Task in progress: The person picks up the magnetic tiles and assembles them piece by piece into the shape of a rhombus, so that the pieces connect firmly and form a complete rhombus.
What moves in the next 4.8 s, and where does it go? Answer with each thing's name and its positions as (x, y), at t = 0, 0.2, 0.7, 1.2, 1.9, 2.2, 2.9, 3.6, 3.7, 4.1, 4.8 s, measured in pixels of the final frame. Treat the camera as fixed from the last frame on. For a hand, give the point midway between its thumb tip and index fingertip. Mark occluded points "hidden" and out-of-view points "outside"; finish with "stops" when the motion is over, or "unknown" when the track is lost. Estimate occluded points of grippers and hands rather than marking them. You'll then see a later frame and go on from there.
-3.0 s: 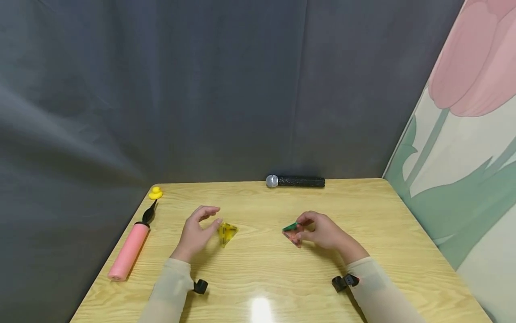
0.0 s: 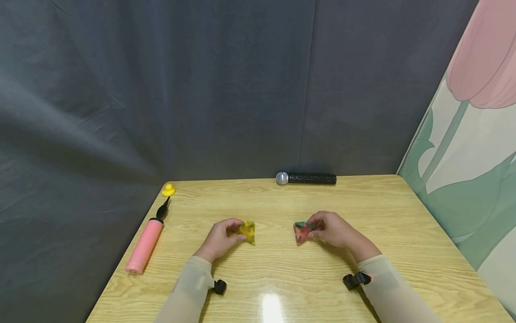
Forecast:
yellow magnetic tile pyramid: (248, 232) (252, 233) (260, 234) (265, 235) (270, 237) (272, 238) (276, 238) stops
red and green magnetic tile pyramid: (302, 232) (301, 232) (298, 234) (296, 235) (295, 236) stops
left hand: (251, 231) (255, 232) (262, 233) (267, 234) (272, 235) (274, 235) (279, 236) stops
right hand: (313, 232) (312, 233) (310, 234) (308, 235) (307, 236) (306, 237) (304, 238) stops

